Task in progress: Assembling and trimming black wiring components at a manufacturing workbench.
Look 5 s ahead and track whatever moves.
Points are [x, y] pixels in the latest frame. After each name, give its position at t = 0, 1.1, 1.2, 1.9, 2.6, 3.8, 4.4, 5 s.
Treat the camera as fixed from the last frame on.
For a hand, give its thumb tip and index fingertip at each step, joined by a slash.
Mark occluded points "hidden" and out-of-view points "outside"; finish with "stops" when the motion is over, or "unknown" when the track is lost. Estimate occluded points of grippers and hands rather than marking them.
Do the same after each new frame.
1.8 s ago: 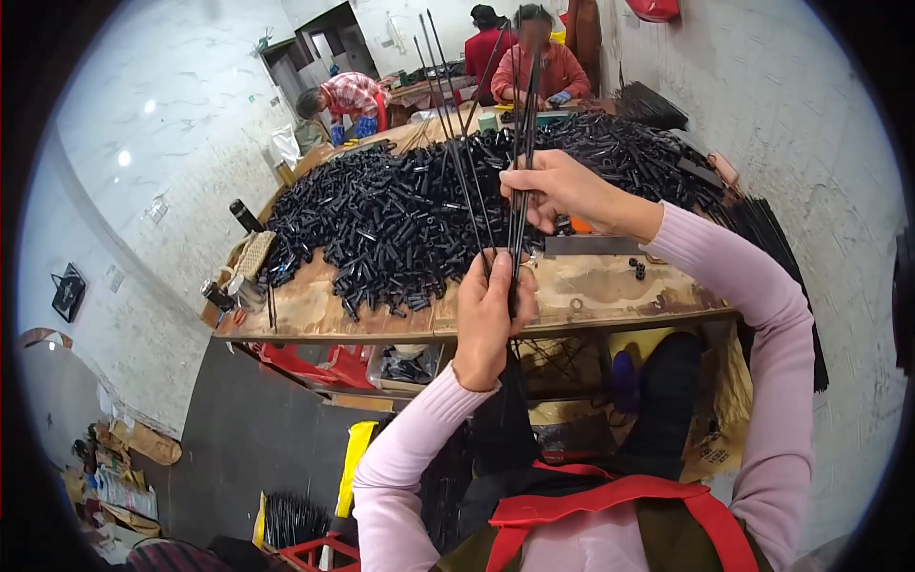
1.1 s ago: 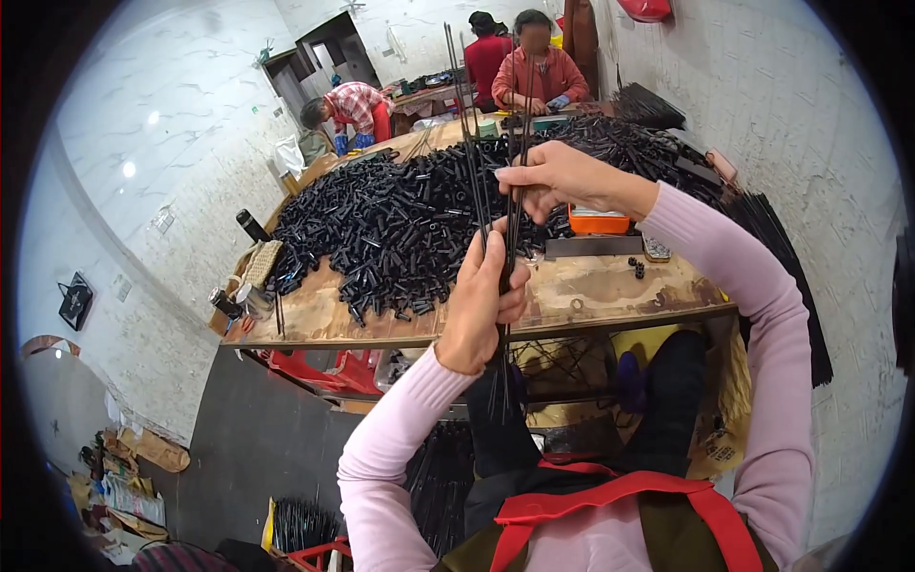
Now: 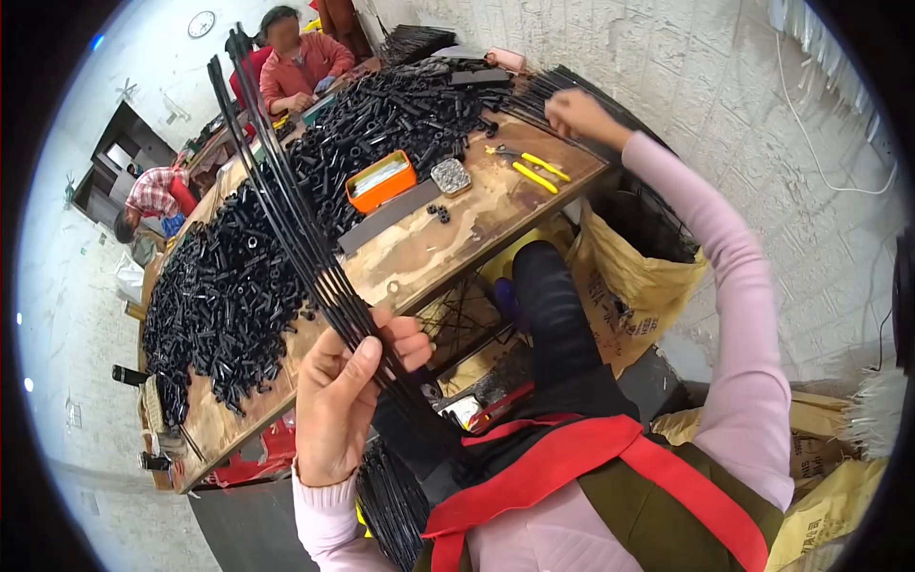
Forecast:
bundle of black umbrella ribs: [343, 307] [290, 334] [286, 347] [278, 384] [357, 340] [333, 246] [313, 237] [303, 254]
single black umbrella rib: hidden [271, 250] [272, 294] hidden hidden hidden hidden hidden
left hand: [373, 339]/[385, 303] [279, 314]/[297, 294] [273, 332]/[291, 315] [248, 373]/[287, 346] [313, 304]/[357, 294] [302, 246]/[300, 230] [320, 261]/[317, 243] [305, 261]/[298, 236]
right hand: [553, 100]/[561, 112] [276, 274]/[283, 263] [276, 311]/[276, 291] [206, 303]/[204, 306] [383, 393]/[372, 388] [356, 290]/[352, 287] [349, 206]/[347, 203] [337, 174]/[336, 172]

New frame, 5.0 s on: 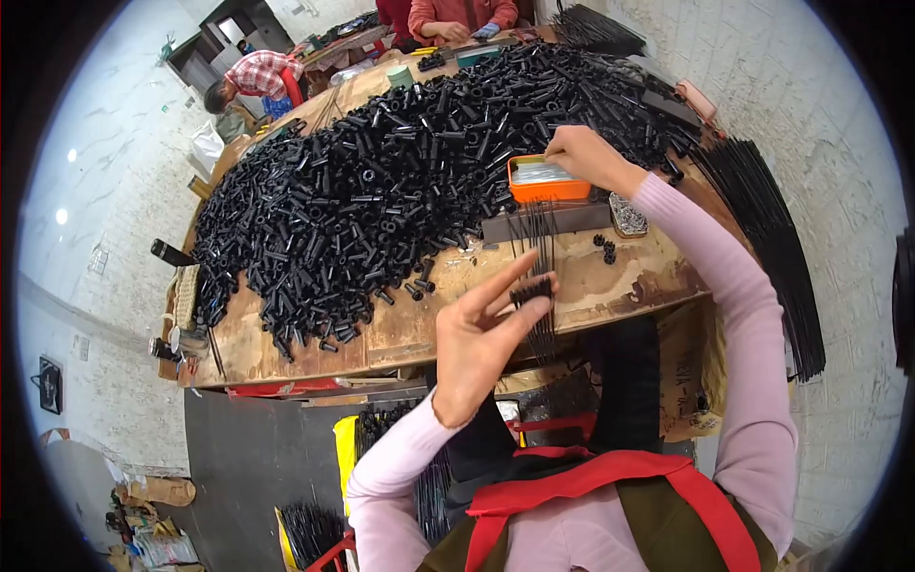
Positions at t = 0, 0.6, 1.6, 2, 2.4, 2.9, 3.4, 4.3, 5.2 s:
bundle of black umbrella ribs: [539, 293] [522, 366] [523, 366] [519, 368] [517, 375] [509, 377] [507, 370] [533, 275] [534, 271]
thin silver wire: [539, 159] [536, 316] [540, 327] [532, 329] [522, 334] [532, 318] [513, 327] [556, 337] [551, 341]
thin silver wire: hidden hidden hidden hidden hidden hidden hidden [531, 161] [530, 190]
left hand: [543, 308]/[534, 258] [514, 328]/[519, 302] [518, 331]/[524, 303] [514, 332]/[516, 302] [512, 338]/[516, 308] [508, 340]/[513, 309] [493, 340]/[505, 308] [527, 308]/[543, 258] [534, 289]/[546, 251]
right hand: [553, 160]/[550, 154] [590, 331]/[535, 317] [578, 336]/[558, 320] [569, 342]/[545, 327] [551, 348]/[528, 332] [605, 322]/[576, 307] [570, 321]/[546, 315] [540, 161]/[541, 159] [547, 197]/[536, 190]

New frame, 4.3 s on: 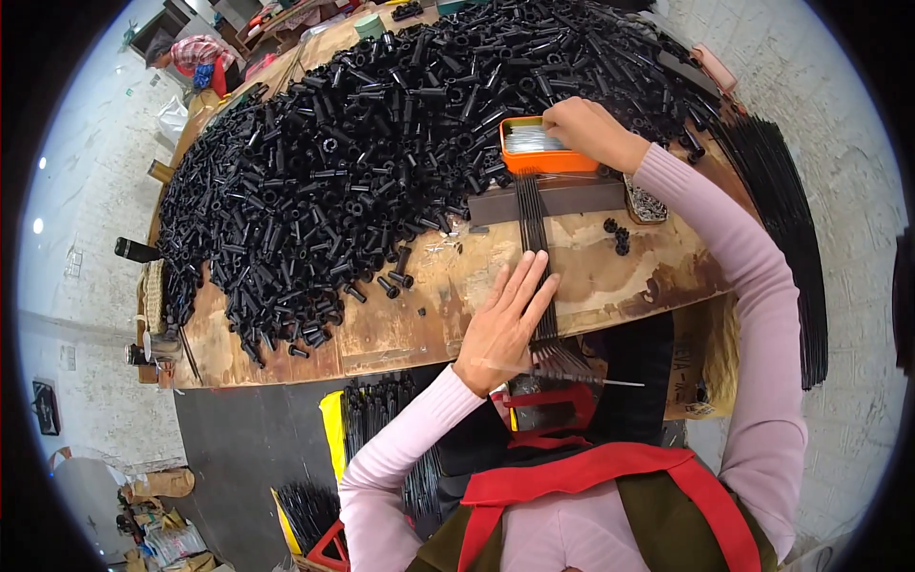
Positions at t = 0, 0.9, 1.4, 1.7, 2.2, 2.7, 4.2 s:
bundle of black umbrella ribs: [542, 293] [543, 282] [541, 284] [545, 279] [539, 279] [538, 288] [534, 338]
thin silver wire: [569, 378] [563, 380] [571, 372] [578, 361] [577, 368] [577, 368] hidden
thin silver wire: [538, 129] [538, 168] [538, 168] [550, 169] [537, 169] [522, 167] [504, 188]
left hand: [531, 333]/[558, 272] [542, 308]/[559, 259] [538, 311]/[556, 263] [544, 318]/[561, 261] [533, 316]/[556, 261] [532, 315]/[560, 265] [512, 333]/[557, 285]
right hand: [551, 130]/[551, 126] [560, 180]/[546, 170] [558, 176]/[556, 167] [576, 170]/[576, 164] [564, 169]/[559, 163] [545, 131]/[540, 122] [554, 188]/[533, 176]

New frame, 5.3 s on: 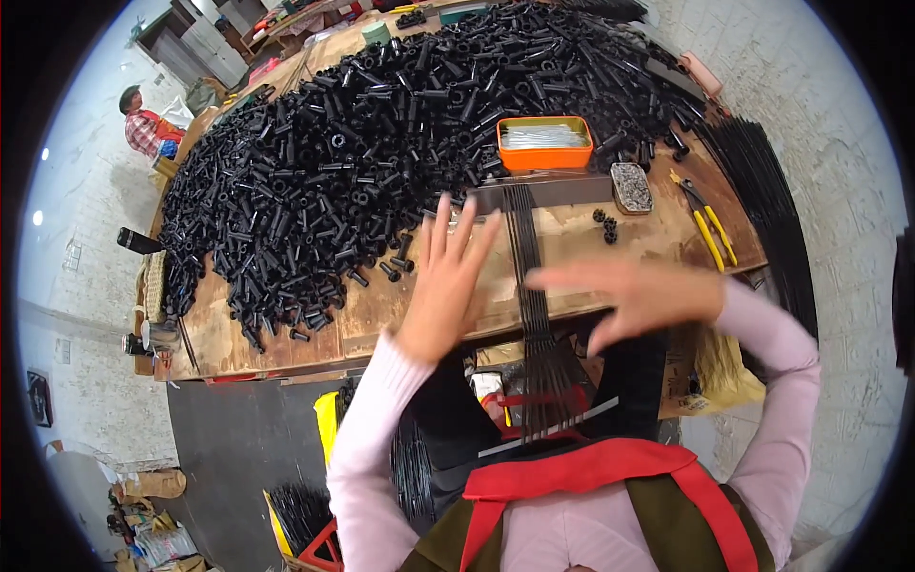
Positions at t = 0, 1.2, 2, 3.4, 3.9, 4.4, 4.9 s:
bundle of black umbrella ribs: [536, 329] hidden [560, 401] [558, 395] [520, 441] [529, 458] [526, 531]
black plastic notched cap: hidden hidden hidden hidden hidden [438, 379] [426, 499]
black plastic runner sleeve: hidden hidden hidden hidden hidden [410, 387] [352, 505]
left hand: [505, 285]/[517, 226] [580, 553]/[601, 553] [544, 474]/[553, 447] [380, 188]/[359, 172] [384, 360]/[366, 352] [453, 387]/[443, 379] [462, 528]/[468, 518]
right hand: [581, 312]/[544, 259] [636, 515]/[640, 495] [556, 437]/[544, 436] [555, 384]/[542, 374] [513, 425]/[502, 403] [532, 454]/[507, 442] [501, 497]/[494, 494]

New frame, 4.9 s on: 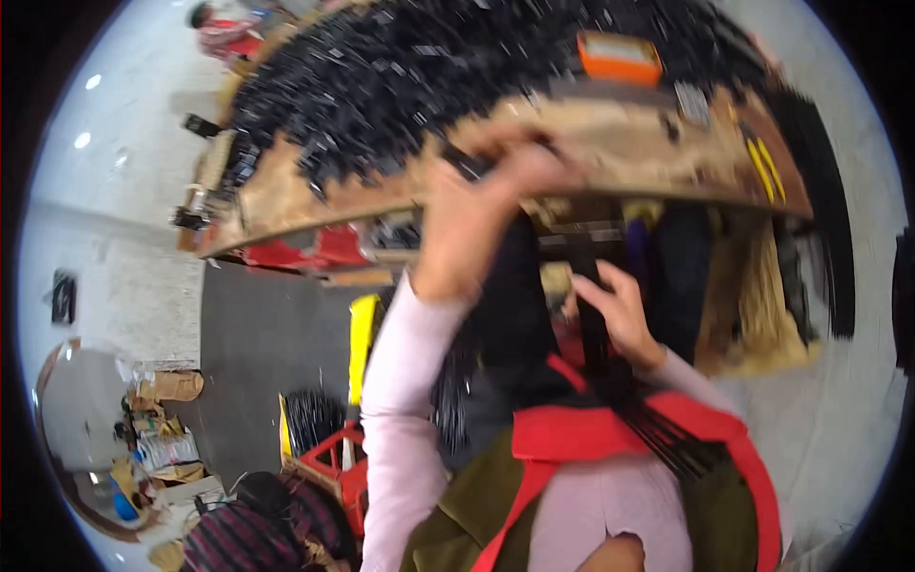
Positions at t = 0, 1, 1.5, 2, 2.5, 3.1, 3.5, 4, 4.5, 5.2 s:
bundle of black umbrella ribs: [598, 343] [600, 350] stops
black plastic notched cap: [543, 147] [548, 232] [550, 234] [548, 235] [551, 231] [548, 233] [552, 234] stops
black plastic runner sleeve: [462, 160] [521, 250] [520, 254] [519, 250] [521, 250] [518, 249] [519, 251] [515, 259] [517, 262] [522, 256]
left hand: [570, 198]/[575, 196] [542, 233]/[551, 232] [542, 236]/[550, 226] [544, 236]/[549, 228] [545, 234]/[550, 223] [543, 235]/[549, 230] [545, 238]/[552, 232] [548, 251]/[542, 240] [551, 254]/[542, 249] [553, 248]/[554, 235]

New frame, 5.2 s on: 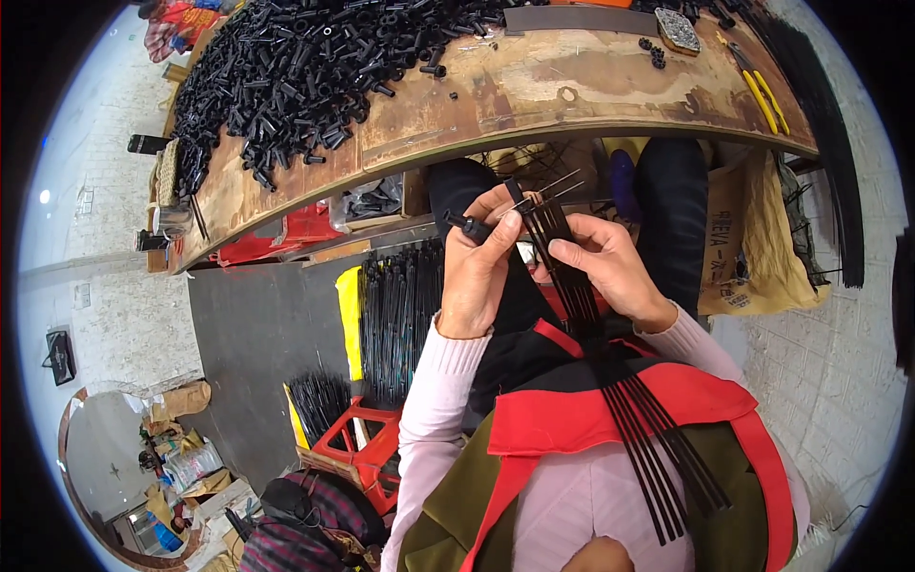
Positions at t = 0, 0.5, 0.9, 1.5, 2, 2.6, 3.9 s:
black plastic runner sleeve: [473, 229] [492, 224] [485, 219] [515, 163] [505, 163] stops
left hand: [513, 213]/[514, 190] [516, 206]/[541, 200] [505, 188]/[530, 167] [516, 180]/[518, 155] [513, 183]/[515, 156] [510, 178]/[507, 156] [510, 208]/[489, 161]
right hand: [554, 245]/[541, 238] [564, 239]/[548, 225] [560, 245]/[540, 219] [558, 257]/[536, 226] [557, 259]/[535, 227] [553, 253]/[532, 225] [552, 246]/[530, 213]

